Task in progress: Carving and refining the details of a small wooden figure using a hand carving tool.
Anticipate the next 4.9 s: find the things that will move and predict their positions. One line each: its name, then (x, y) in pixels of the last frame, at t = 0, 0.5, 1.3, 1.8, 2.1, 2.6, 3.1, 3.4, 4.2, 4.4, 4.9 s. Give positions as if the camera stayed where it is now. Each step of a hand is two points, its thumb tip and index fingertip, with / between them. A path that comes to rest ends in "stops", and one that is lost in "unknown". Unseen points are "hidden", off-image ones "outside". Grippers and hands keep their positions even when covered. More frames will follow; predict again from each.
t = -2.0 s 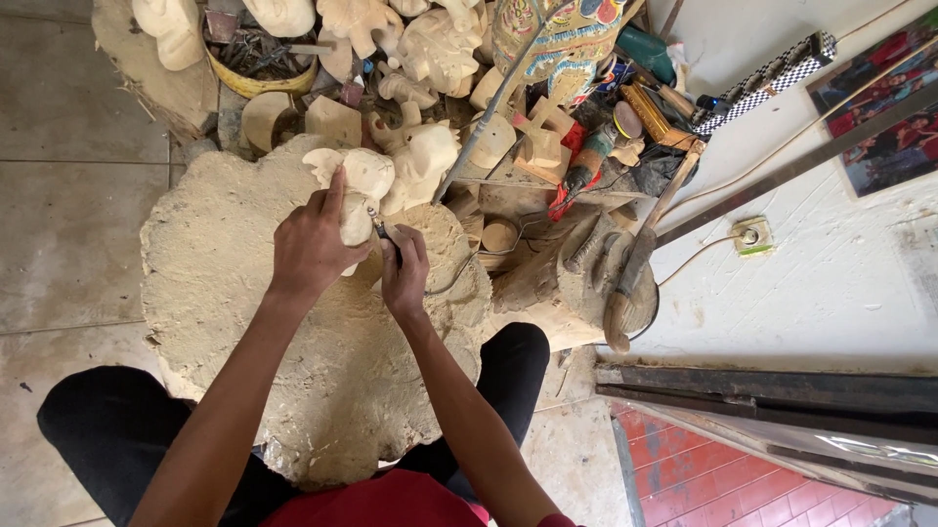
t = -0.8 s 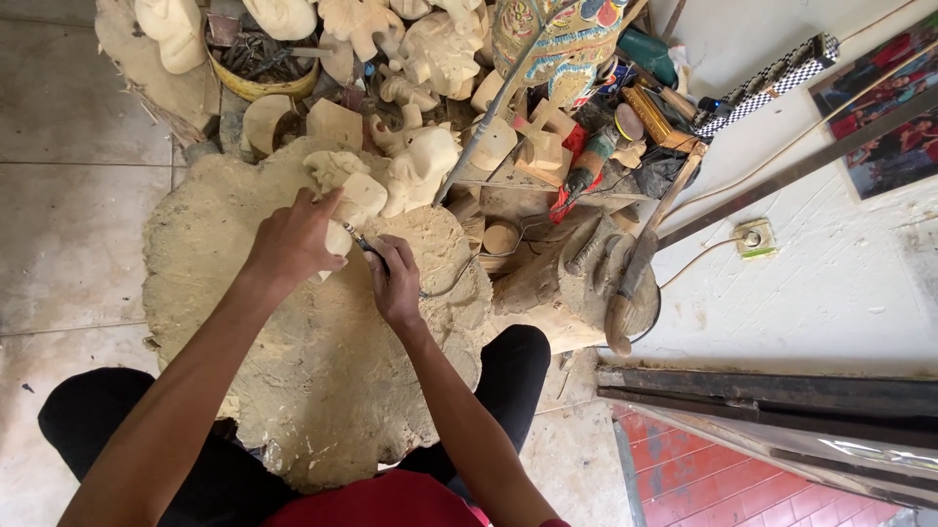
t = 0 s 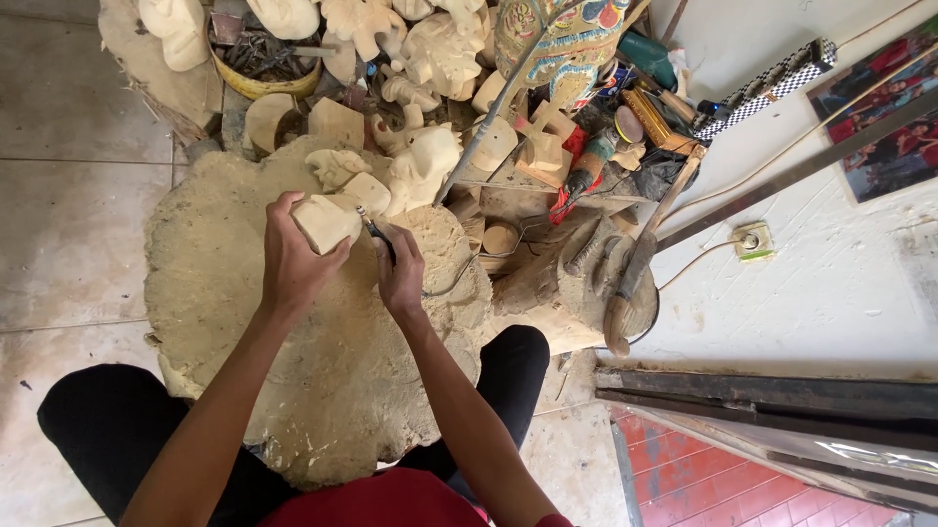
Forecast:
left hand: (347, 245)/(298, 194) (343, 250)/(301, 215) (342, 245)/(312, 209) (341, 247)/(311, 213) stops
right hand: (375, 237)/(377, 228) (377, 235)/(378, 227) (369, 239)/(370, 228) (367, 241)/(368, 231) (373, 236)/(374, 227) (369, 242)/(370, 231) (372, 239)/(374, 228) (371, 241)/(372, 228) (367, 244)/(370, 234) (365, 248)/(367, 238) (364, 250)/(363, 241)

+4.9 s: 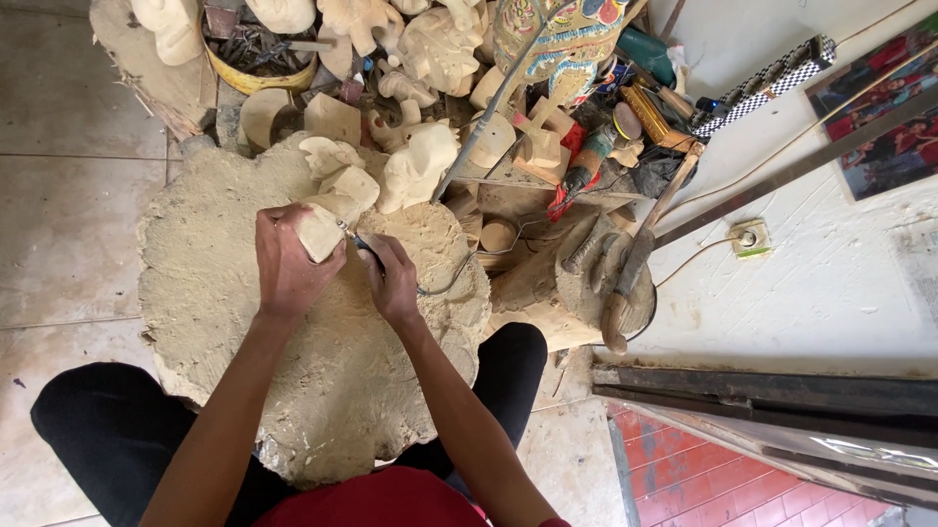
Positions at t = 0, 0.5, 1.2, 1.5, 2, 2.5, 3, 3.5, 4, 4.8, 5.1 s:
right hand: (360, 249)/(360, 239) (368, 239)/(370, 229) (370, 236)/(374, 226) (366, 241)/(370, 231) (364, 244)/(367, 235) (361, 250)/(363, 241) (361, 245)/(362, 233) (369, 238)/(371, 228) (362, 248)/(364, 240) (356, 253)/(356, 244) (363, 247)/(364, 237)

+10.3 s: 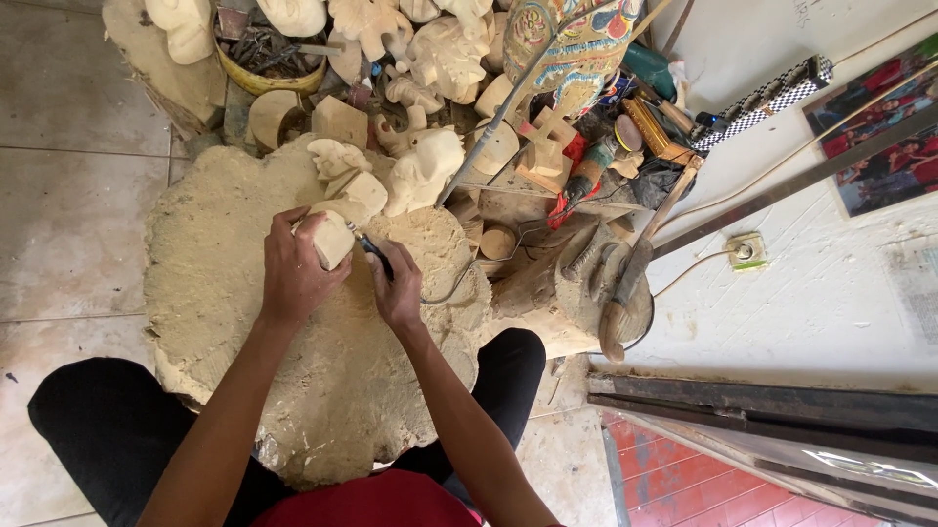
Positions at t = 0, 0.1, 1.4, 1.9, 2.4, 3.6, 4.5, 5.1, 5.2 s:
black rotary carving tool: (374, 250) (372, 253) (370, 257) (367, 262) (366, 272) (380, 256) (369, 249) stops
right hand: (368, 253)/(372, 246) (366, 256)/(370, 249) (364, 258)/(367, 249) (361, 261)/(362, 251) (357, 271)/(356, 260) (376, 254)/(377, 247) (363, 249)/(364, 240) stops

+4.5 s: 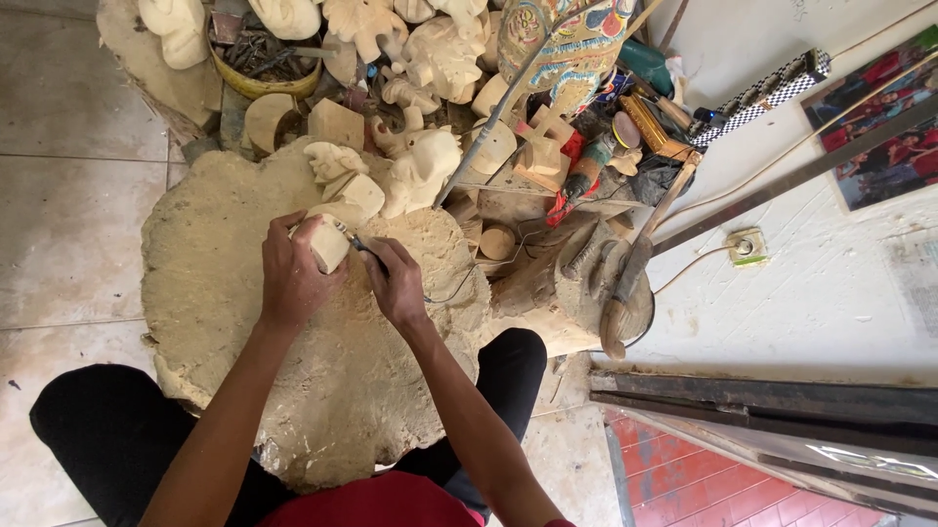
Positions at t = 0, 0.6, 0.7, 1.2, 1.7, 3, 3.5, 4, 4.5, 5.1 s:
right hand: (359, 252)/(361, 243) (357, 248)/(358, 240) (361, 248)/(361, 240) (357, 242)/(355, 235) (352, 238)/(353, 232) (363, 244)/(364, 234) (365, 254)/(367, 248) (369, 251)/(367, 247) stops

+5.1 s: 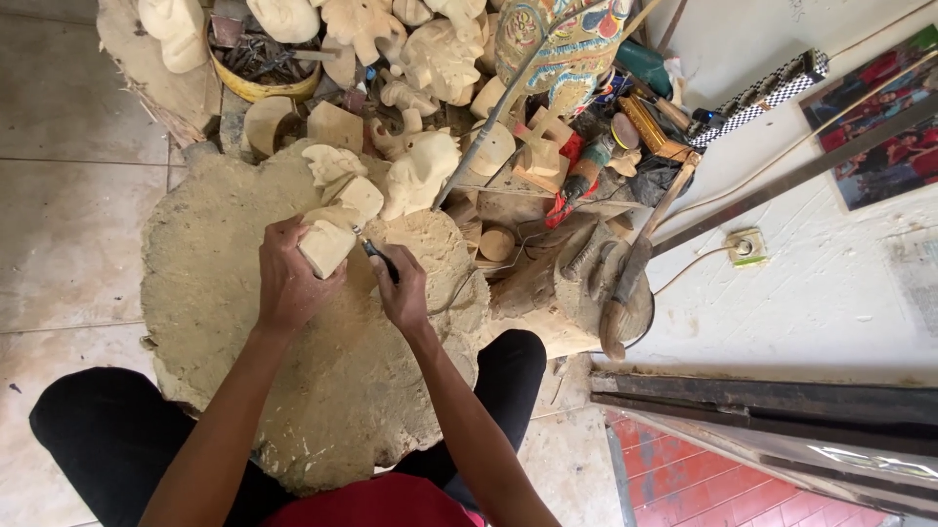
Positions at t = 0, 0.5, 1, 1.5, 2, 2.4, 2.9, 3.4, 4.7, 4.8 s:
left hand: (339, 265)/(304, 228) (339, 265)/(307, 228) (336, 266)/(302, 232) (337, 268)/(302, 233) (337, 268)/(302, 232) (335, 268)/(302, 233) (337, 271)/(302, 238) (334, 271)/(300, 238) (353, 240)/(307, 200) (359, 213)/(326, 192)
right hand: (373, 253)/(369, 251) (380, 249)/(376, 244) (381, 247)/(379, 240) (377, 253)/(375, 244) (381, 248)/(380, 238) (381, 250)/(380, 239) (376, 252)/(375, 245) (378, 252)/(377, 245) (384, 246)/(384, 232) (382, 248)/(381, 232)

